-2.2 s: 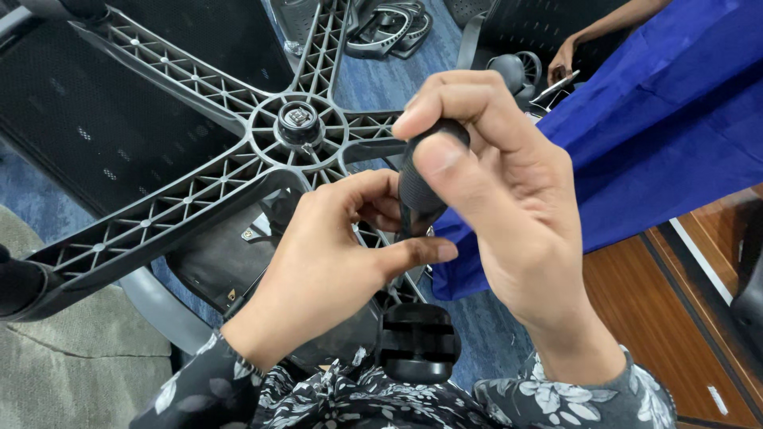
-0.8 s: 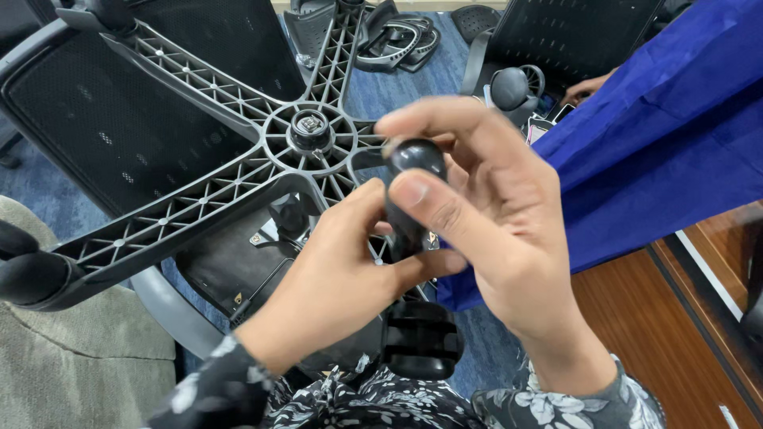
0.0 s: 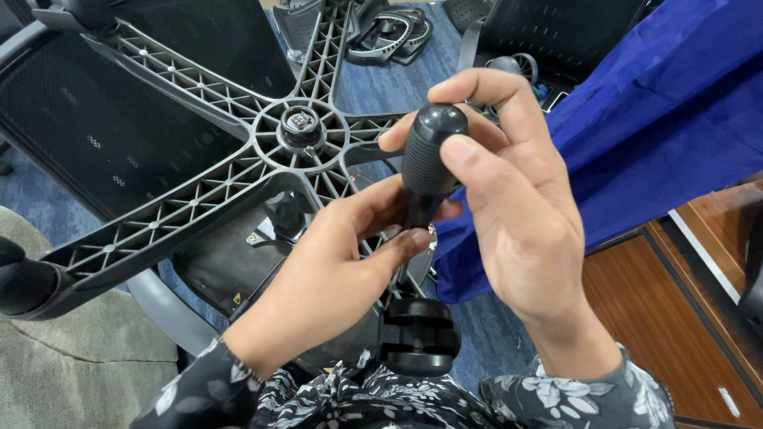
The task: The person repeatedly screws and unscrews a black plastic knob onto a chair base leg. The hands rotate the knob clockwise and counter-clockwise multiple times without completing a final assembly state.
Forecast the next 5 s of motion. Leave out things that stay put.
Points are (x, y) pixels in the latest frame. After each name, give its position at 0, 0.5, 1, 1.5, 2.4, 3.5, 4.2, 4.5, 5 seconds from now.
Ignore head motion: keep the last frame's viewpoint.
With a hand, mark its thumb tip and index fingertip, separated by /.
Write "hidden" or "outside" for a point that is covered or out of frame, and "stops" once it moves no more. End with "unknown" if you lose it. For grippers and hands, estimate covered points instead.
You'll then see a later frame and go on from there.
black-handled screwdriver: (426, 179) (421, 181) (401, 179) (401, 189) (376, 210) (399, 182) (410, 194) (405, 208) (381, 213)
left hand: (431, 240)/(446, 192) (445, 233)/(447, 176) (438, 247)/(421, 204) (436, 250)/(403, 227) (421, 241)/(401, 202) (411, 227)/(393, 193) (416, 247)/(415, 213) (424, 253)/(394, 210) (427, 246)/(403, 213)
right hand: (469, 148)/(442, 96) (448, 165)/(446, 109) (391, 171)/(408, 111) (422, 134)/(391, 86) (367, 184)/(368, 138) (407, 143)/(386, 106) (438, 160)/(398, 126) (389, 153)/(395, 124) (367, 174)/(388, 122)

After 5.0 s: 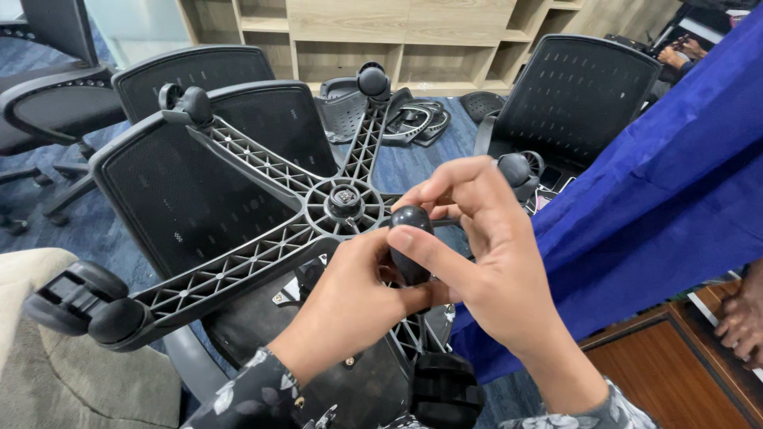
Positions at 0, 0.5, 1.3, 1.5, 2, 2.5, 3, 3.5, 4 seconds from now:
black-handled screwdriver: (412, 265) (422, 256) (433, 267) (435, 259) (439, 257) (436, 247) (419, 250) (448, 248) (458, 254)
left hand: (449, 295)/(428, 268) (433, 286)/(426, 231) (431, 272)/(431, 190) (433, 275)/(436, 199) (436, 276)/(431, 177) (441, 269)/(433, 176) (448, 277)/(436, 228) (448, 305)/(448, 282) (457, 299)/(468, 254)
right hand: (406, 233)/(422, 198) (423, 245)/(414, 215) (429, 241)/(419, 210) (462, 235)/(428, 207) (470, 231)/(438, 205) (458, 219)/(440, 194) (435, 222)/(421, 204) (419, 251)/(434, 217) (477, 235)/(455, 200)

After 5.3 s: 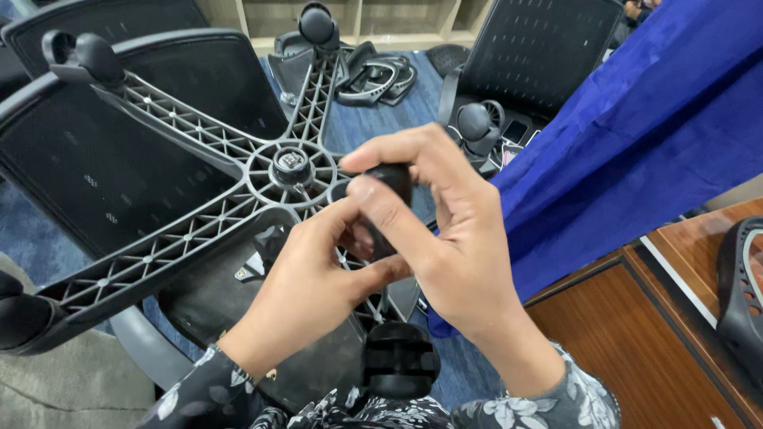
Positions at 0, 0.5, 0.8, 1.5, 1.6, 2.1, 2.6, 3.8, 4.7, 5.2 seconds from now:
black-handled screwdriver: (384, 220) (382, 226) (368, 221) (378, 220) (393, 216) (417, 212) (410, 223) (403, 226) (377, 240) (394, 226)
left hand: (407, 267)/(379, 239) (402, 270)/(392, 243) (405, 269)/(376, 233) (410, 263)/(416, 208) (392, 267)/(413, 215) (429, 280)/(402, 253) (409, 251)/(422, 217) (423, 265)/(406, 239) (307, 56)/(347, 71) (418, 195)/(407, 117)
right hand: (358, 187)/(356, 160) (370, 186)/(374, 170) (370, 194)/(371, 151) (400, 183)/(387, 155) (432, 175)/(397, 145) (391, 201)/(397, 167) (416, 187)/(415, 146) (427, 199)/(427, 141) (374, 207)/(365, 151) (480, 105)/(438, 77)

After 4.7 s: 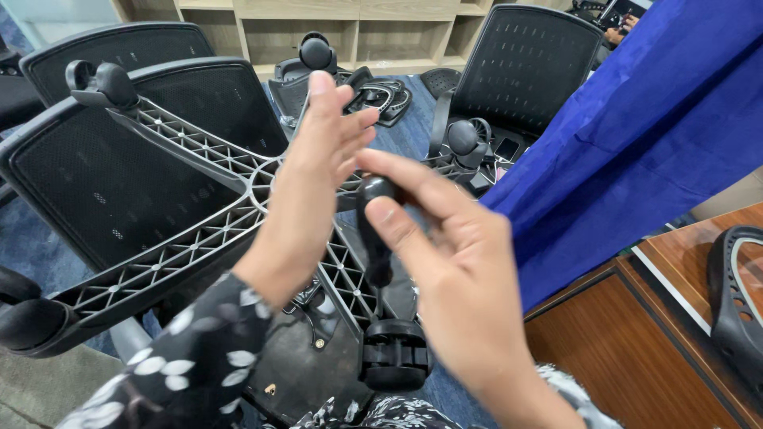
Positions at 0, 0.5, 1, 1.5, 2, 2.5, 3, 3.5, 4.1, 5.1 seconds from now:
black-handled screwdriver: (376, 238) (391, 227) (404, 218) (376, 219) (382, 221) (400, 227) (399, 220) (407, 218) (387, 226) (432, 226)
left hand: (314, 80)/(347, 93) (408, 190)/(401, 131) (418, 229)/(413, 166) (347, 199)/(361, 160) (398, 240)/(366, 187) (397, 266)/(393, 243) (393, 268)/(409, 228) (406, 259)/(421, 236) (425, 276)/(390, 256) (436, 290)/(400, 266)
right hand: (373, 208)/(364, 161) (464, 119)/(429, 97) (444, 91)/(408, 94) (383, 180)/(380, 150) (374, 191)/(373, 157) (384, 203)/(394, 155) (415, 187)/(401, 148) (420, 191)/(416, 152) (424, 193)/(392, 167) (409, 213)/(415, 186)

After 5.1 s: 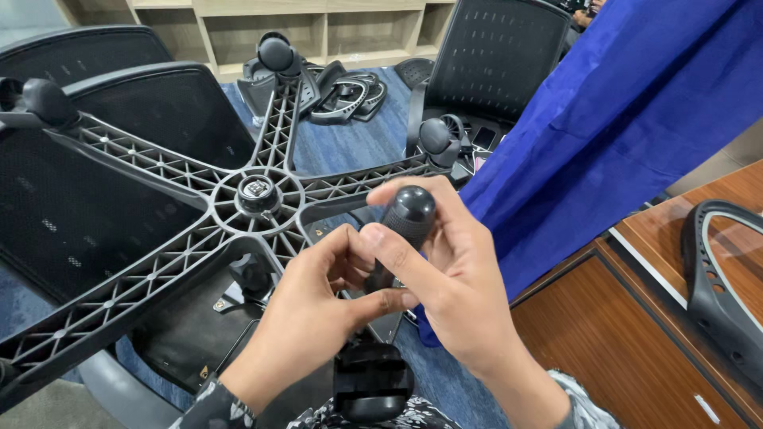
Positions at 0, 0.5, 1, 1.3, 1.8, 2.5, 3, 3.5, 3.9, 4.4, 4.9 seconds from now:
black-handled screwdriver: (399, 238) (382, 240) (394, 242) (387, 237) (396, 239) (338, 224) (347, 228) (365, 229) (368, 230) (366, 224) (361, 226)
left hand: (410, 304)/(372, 281) (376, 289)/(395, 247) (398, 300)/(383, 280) (373, 269)/(393, 228) (394, 291)/(378, 263) (363, 268)/(347, 226) (367, 275)/(365, 203) (376, 290)/(377, 224) (365, 269)/(375, 213) (376, 281)/(367, 234) (365, 291)/(368, 252)
right hand: (371, 231)/(377, 199) (409, 228)/(389, 165) (401, 225)/(414, 176) (409, 215)/(398, 168) (382, 220)/(405, 185) (346, 241)/(366, 199) (361, 220)/(344, 166) (341, 245)/(358, 185) (385, 211)/(371, 164) (360, 227)/(374, 173) (336, 238)/(359, 180)

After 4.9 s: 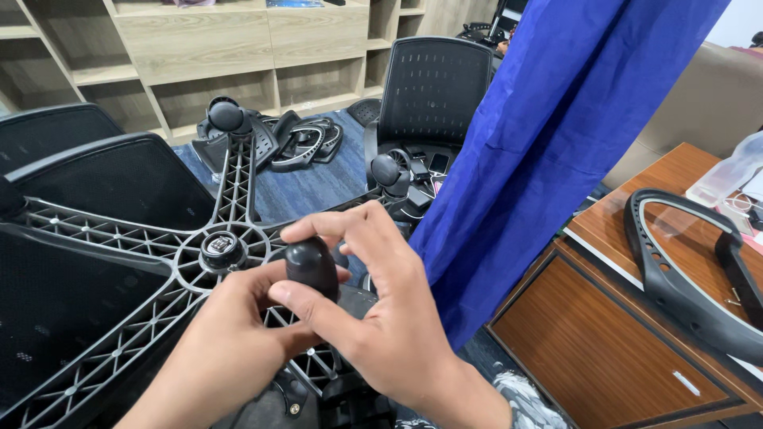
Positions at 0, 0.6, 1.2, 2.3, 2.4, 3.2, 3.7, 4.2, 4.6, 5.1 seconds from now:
black-handled screwdriver: (312, 273) (315, 276) (342, 262) (330, 276) (321, 281) (307, 297) (324, 276) (326, 266) (317, 288) (322, 272)
left hand: (329, 332)/(329, 294) (312, 335)/(319, 293) (340, 300)/(340, 240) (331, 317)/(337, 237) (335, 317)/(349, 245) (320, 321)/(334, 262) (325, 316)/(328, 257) (327, 306)/(334, 251) (334, 341)/(340, 247) (282, 269)/(296, 194)
right hand: (281, 293)/(296, 237) (301, 287)/(293, 234) (334, 256)/(340, 213) (319, 296)/(320, 235) (312, 288)/(322, 222) (262, 325)/(281, 274) (298, 305)/(308, 245) (320, 282)/(328, 228) (297, 301)/(296, 260) (294, 289)/(299, 222)

